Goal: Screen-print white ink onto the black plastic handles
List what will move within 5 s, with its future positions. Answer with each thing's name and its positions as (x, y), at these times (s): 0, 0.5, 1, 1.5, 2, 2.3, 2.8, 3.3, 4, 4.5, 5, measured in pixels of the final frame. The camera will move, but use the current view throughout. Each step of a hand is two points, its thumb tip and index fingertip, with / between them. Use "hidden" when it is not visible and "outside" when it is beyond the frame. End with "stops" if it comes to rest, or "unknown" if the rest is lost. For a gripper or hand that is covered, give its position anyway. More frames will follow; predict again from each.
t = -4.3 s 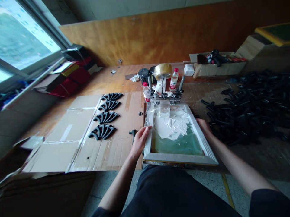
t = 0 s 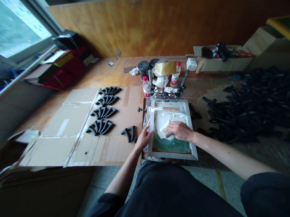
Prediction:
aluminium printing screen with yellow edge: (171, 129) (172, 129) (186, 110) (193, 98) (193, 98) (193, 98) (177, 131) (183, 120) (172, 129) stops
ink-covered squeegee: (167, 131) (169, 133) (169, 89) (169, 89) (169, 89) (169, 89) (169, 89) (169, 89) (169, 89) (168, 123) (164, 128)
black plastic handle: hidden hidden (169, 129) (147, 135) (124, 133) (123, 134) stops
black plastic handle: hidden hidden hidden (206, 133) (185, 124) (169, 126) hidden hidden hidden hidden hidden
left hand: (152, 131)/(150, 126) (152, 131)/(150, 126) (139, 104)/(147, 103) (146, 132)/(149, 136) (130, 128)/(128, 133) (137, 103)/(141, 109) (146, 121)/(152, 122) (143, 110)/(151, 111) (152, 130)/(149, 124) stops

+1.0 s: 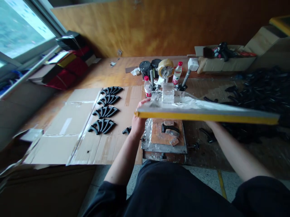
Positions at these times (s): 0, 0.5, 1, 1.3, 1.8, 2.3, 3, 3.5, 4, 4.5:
aluminium printing screen with yellow edge: (188, 109) (195, 98) (195, 98) (195, 98) (178, 130) (184, 119) (173, 128) stops
ink-covered squeegee: (168, 93) (168, 93) (168, 93) (168, 93) (168, 93) (168, 93) (168, 93) (169, 122) (165, 128) (168, 133)
black plastic handle: (171, 128) (148, 134) (125, 133) (125, 134) stops
black plastic handle: hidden (207, 133) (186, 123) (171, 125) hidden hidden hidden hidden hidden hidden
left hand: (141, 103)/(149, 103) (147, 131)/(150, 136) (131, 127)/(129, 132) (139, 102)/(143, 109) (148, 120)/(153, 121) (145, 109)/(152, 110) (153, 129)/(150, 123) stops

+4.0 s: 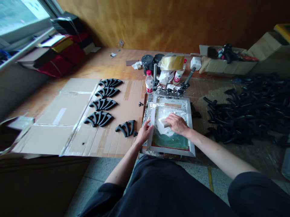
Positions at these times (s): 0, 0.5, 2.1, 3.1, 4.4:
aluminium printing screen with yellow edge: (171, 125) (171, 125) (187, 93) (181, 117) (171, 125)
ink-covered squeegee: (166, 124) (167, 129) (168, 81) (168, 81) (166, 125)
left hand: (152, 126)/(150, 121) (152, 125)/(150, 121) (121, 131)/(121, 140) (144, 105)/(153, 109) (152, 127)/(151, 124)
right hand: (170, 123)/(166, 124) (172, 129)/(167, 130) (211, 130)/(210, 127) unknown

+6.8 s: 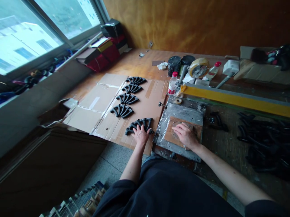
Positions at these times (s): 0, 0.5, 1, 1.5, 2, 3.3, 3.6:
aluminium printing screen with yellow edge: (229, 98) (229, 98) (229, 98) (229, 98) (202, 134) (199, 135) (239, 103)
ink-covered squeegee: (202, 84) (202, 84) (202, 84) (202, 84) (202, 84) (199, 107) (209, 85)
black plastic handle: (149, 123) (143, 125) (125, 125) (127, 125) stops
black plastic handle: (145, 123) (138, 124) (121, 123) (124, 124) stops
black plastic handle: (140, 124) (131, 123) (117, 121) (120, 123) stops
black plastic handle: (135, 126) (125, 123) (112, 119) (115, 123) stops
black plastic handle: (130, 130) (118, 126) (105, 120) (111, 124) stops
left hand: (150, 128)/(143, 126) (139, 135)/(137, 129) (120, 130)/(118, 125) (152, 109)/(152, 106) (173, 117)/(173, 118) (171, 120)/(171, 118) (174, 92)/(180, 95)
right hand: (174, 130)/(171, 129) (135, 135)/(141, 133) (137, 136)/(137, 134) (177, 138)/(176, 126) (227, 122)/(223, 117) (202, 107)/(202, 97) (204, 122)/(206, 124)

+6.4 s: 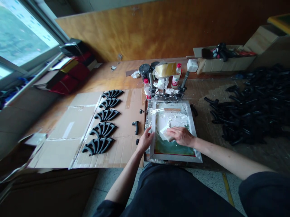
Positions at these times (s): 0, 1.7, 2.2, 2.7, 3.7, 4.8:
aluminium printing screen with yellow edge: (174, 131) (191, 110) (197, 101) (174, 132) (173, 131) (196, 100)
ink-covered squeegee: (167, 134) (167, 91) (167, 91) (167, 91) (170, 134) (168, 90)
black plastic handle: hidden hidden (166, 130) hidden hidden (160, 132)

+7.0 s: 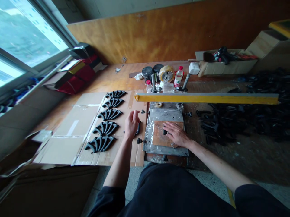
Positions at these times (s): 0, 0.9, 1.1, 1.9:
aluminium printing screen with yellow edge: (195, 98) (174, 131) (174, 131) (180, 125)
ink-covered squeegee: (168, 88) (168, 119) (169, 134) (167, 102)
left hand: (136, 111)/(140, 114) (155, 133)/(153, 129) (154, 133)/(153, 130) (146, 118)/(152, 119)
right hand: (167, 135)/(162, 129) (167, 122)/(166, 121) (174, 133)/(171, 136) (188, 98)/(186, 95)

